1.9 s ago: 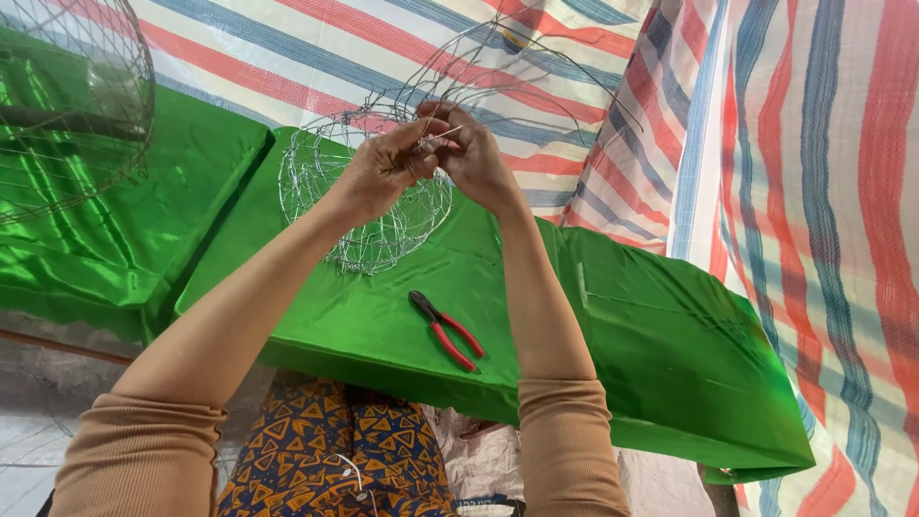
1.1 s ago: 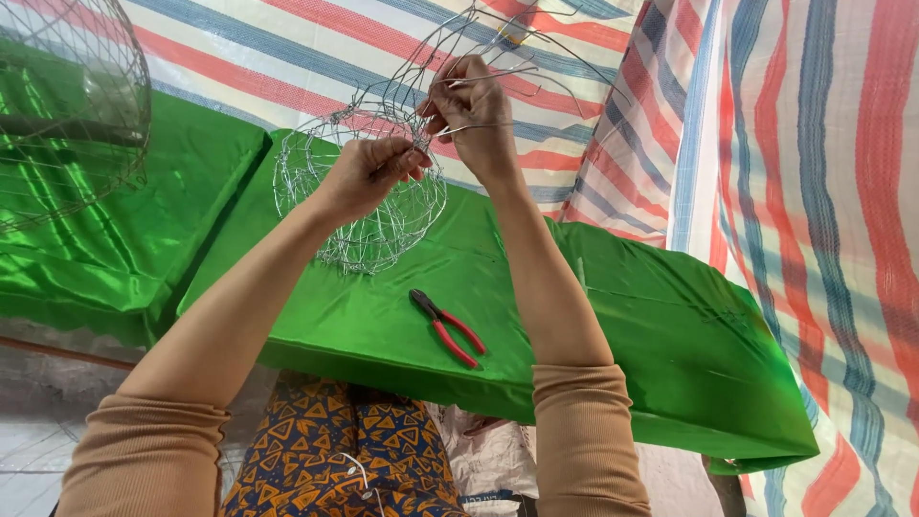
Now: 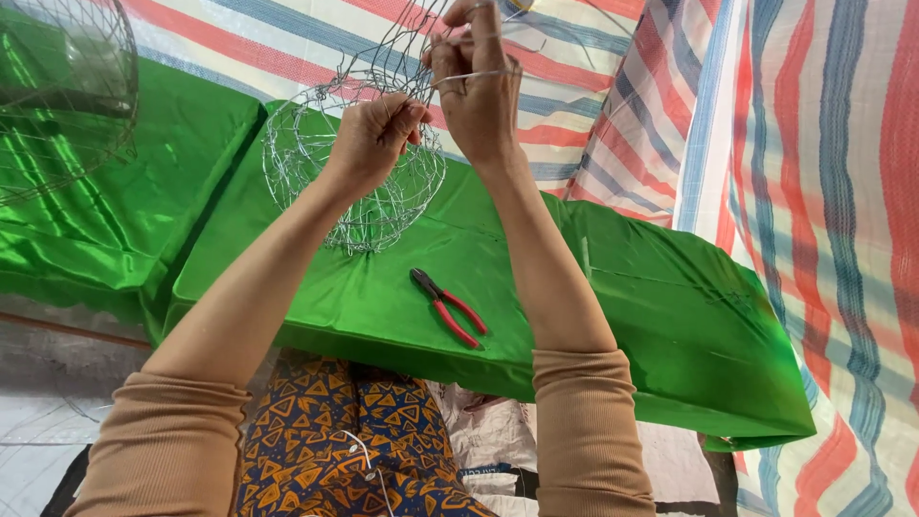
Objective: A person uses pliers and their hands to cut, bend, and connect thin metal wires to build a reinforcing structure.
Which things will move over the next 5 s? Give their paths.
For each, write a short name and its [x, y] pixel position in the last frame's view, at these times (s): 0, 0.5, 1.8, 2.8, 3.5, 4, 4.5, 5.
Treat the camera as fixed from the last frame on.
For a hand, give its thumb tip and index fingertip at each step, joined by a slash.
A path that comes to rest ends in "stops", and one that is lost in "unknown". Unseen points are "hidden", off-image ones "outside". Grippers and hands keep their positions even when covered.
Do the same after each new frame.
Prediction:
left hand: [420, 112]/[428, 124] [425, 152]/[410, 104] [405, 106]/[416, 130] [413, 116]/[421, 131] [403, 113]/[411, 127] [406, 119]/[413, 134] [391, 120]/[400, 102] [357, 118]/[367, 112]
right hand: [443, 42]/[448, 11] [438, 36]/[450, 9] [438, 40]/[448, 47] [424, 9]/[413, 13] [422, 4]/[409, 24] outside/[420, 24] outside [402, 144]/[401, 130]

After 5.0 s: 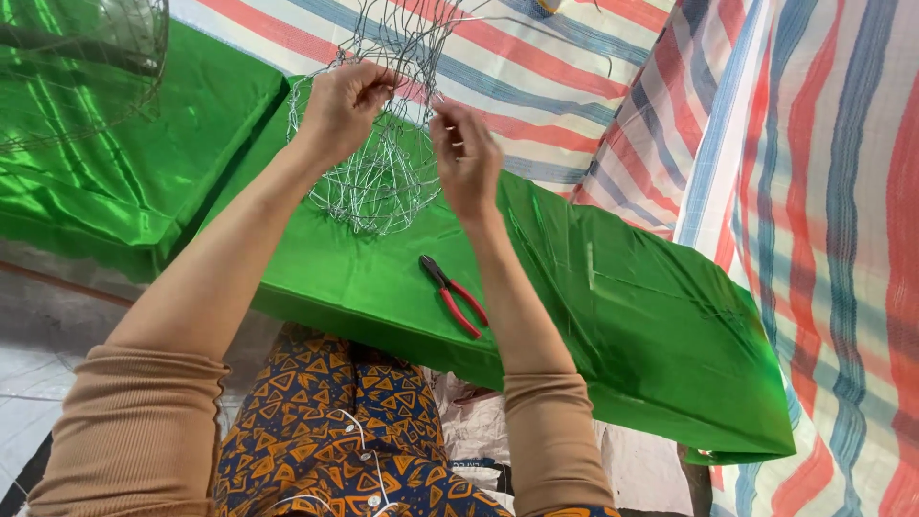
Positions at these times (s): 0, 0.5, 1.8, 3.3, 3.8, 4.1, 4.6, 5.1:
left hand: [391, 91]/[401, 86] [393, 87]/[395, 88] [378, 49]/[386, 47] [307, 237]/[295, 219] [300, 239]/[288, 221] [307, 235]/[294, 210] [332, 200]/[294, 156] [373, 241]/[367, 201]
right hand: [432, 121]/[434, 106] [400, 120]/[402, 114] [403, 123]/[398, 115] [472, 304]/[471, 297] [470, 311]/[471, 298] [473, 304]/[471, 294] [388, 207]/[399, 173] [394, 183]/[438, 157]

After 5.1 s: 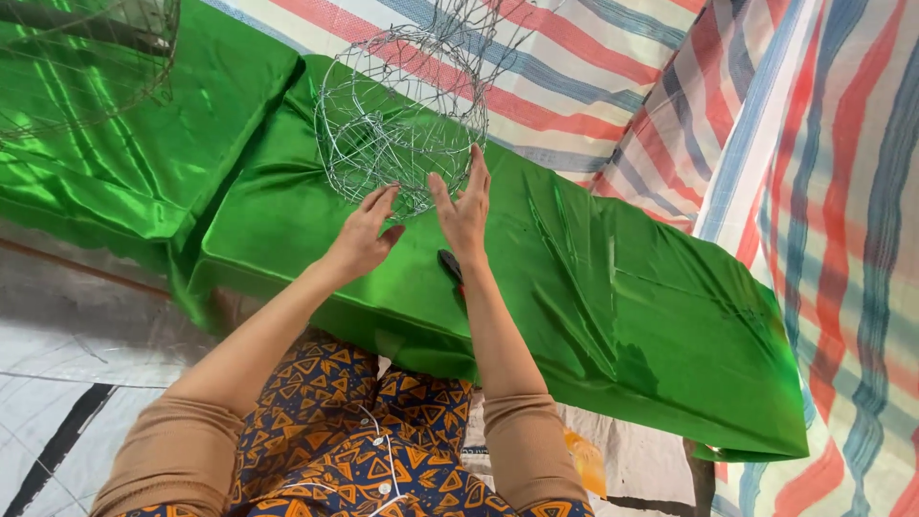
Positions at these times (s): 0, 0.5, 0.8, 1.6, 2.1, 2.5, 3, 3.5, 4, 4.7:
vase-shaped silver wire frame: [408, 103] [424, 109] [423, 109] [436, 135] [453, 133] [458, 140] [467, 144] [463, 140] stops
left hand: [402, 227]/[398, 186] [347, 183]/[332, 143] [358, 193]/[361, 149] [368, 170]/[376, 150] [370, 158]/[390, 145] [407, 198]/[425, 189] [427, 180]/[426, 177] [408, 142]/[422, 121] [411, 123]/[413, 104] [450, 146]/[459, 103]
right hand: [429, 170]/[475, 143] [463, 187]/[495, 146] [463, 188]/[468, 169] [497, 193]/[516, 162] [489, 191]/[485, 190] [523, 189]/[532, 152] [456, 188]/[498, 157] [470, 196]/[466, 169] [471, 200]/[462, 174] [465, 196]/[460, 173]

